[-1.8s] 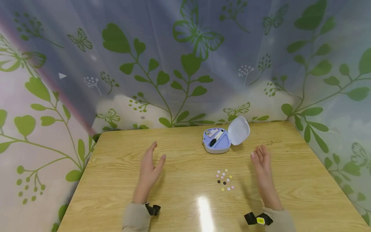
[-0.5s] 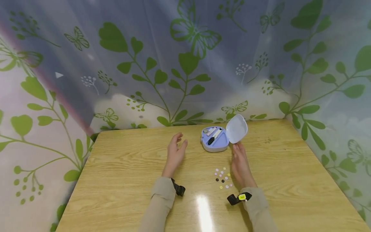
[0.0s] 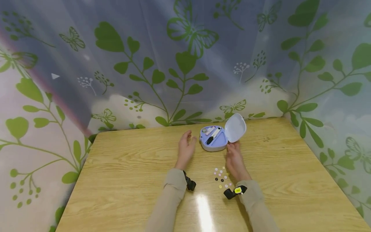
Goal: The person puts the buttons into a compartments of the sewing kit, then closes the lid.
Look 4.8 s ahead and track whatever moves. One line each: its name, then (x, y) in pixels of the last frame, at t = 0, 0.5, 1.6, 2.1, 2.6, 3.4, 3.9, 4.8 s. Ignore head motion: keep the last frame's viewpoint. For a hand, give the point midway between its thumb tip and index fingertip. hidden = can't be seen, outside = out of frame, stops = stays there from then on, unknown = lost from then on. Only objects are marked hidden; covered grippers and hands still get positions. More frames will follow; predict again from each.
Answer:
lavender sewing kit: (216, 137) (216, 136) (213, 139) (209, 141) (205, 144) (200, 148) (196, 151) (192, 158)
left hand: (193, 132) (201, 133) (200, 139) (197, 143) (194, 147) (190, 155) (188, 158) (181, 161)
right hand: (227, 139) (227, 138) (223, 136) (220, 138) (214, 141) (208, 147) (205, 149) (201, 153)

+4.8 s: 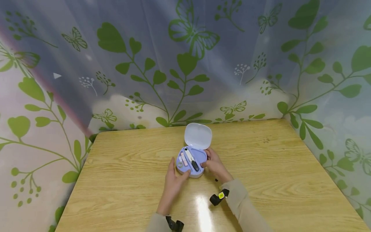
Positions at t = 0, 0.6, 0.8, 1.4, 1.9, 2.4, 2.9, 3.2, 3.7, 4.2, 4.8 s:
lavender sewing kit: (192, 159) (190, 165) (190, 168) (192, 174) stops
left hand: (181, 161) (183, 167) (184, 169) (186, 174) (185, 176) (186, 176) stops
right hand: (201, 154) (199, 159) (199, 160) (201, 164) (201, 167) (203, 166) (206, 161) (217, 156) (225, 156) (224, 162) (222, 165)

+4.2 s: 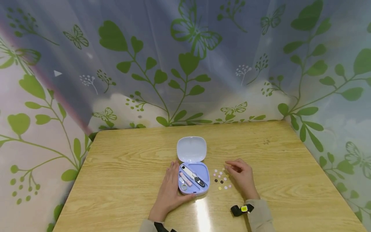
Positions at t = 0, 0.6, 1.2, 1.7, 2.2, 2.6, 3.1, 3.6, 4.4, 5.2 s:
small white button: (224, 169) (224, 169) (223, 169) (223, 169) (223, 169) (222, 169) (222, 165) (215, 161) (202, 161) (192, 165)
right hand: (224, 162) (222, 166) (222, 166) (221, 166) (221, 166) (221, 166) (221, 164) (215, 159) (201, 159) (192, 163)

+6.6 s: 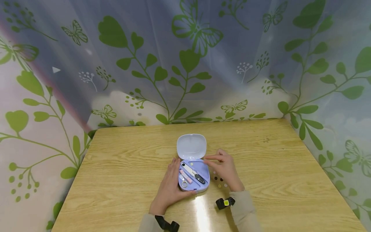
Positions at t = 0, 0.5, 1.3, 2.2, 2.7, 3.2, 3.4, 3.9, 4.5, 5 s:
small white button: (216, 168) (216, 168) (216, 168) (215, 168) (215, 168) (215, 168) (215, 168) (215, 164) (210, 160) (202, 160)
right hand: (204, 158) (213, 160) (215, 165) (214, 166) (214, 166) (214, 166) (214, 166) (214, 163) (209, 159) (202, 159)

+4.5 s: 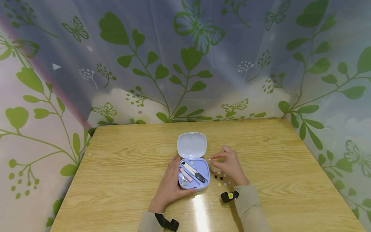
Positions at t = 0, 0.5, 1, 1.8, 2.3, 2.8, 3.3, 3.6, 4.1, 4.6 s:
small white button: (210, 159) (202, 158) (198, 160) (195, 162) stops
right hand: (209, 158) (202, 158) (197, 160) (195, 161) (194, 161) (196, 159) (203, 157) (208, 158) (212, 161) (213, 166)

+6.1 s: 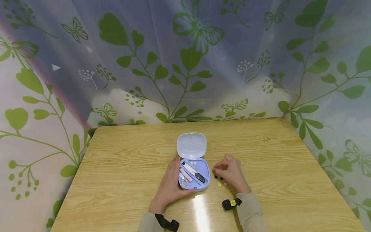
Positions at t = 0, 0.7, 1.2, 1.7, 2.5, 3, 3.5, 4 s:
small pale pink button: (213, 169) (211, 164) (207, 160) (202, 159) (199, 162) stops
right hand: (212, 167) (211, 162) (206, 158) (202, 158) (198, 161) (198, 162) (197, 162) (200, 159)

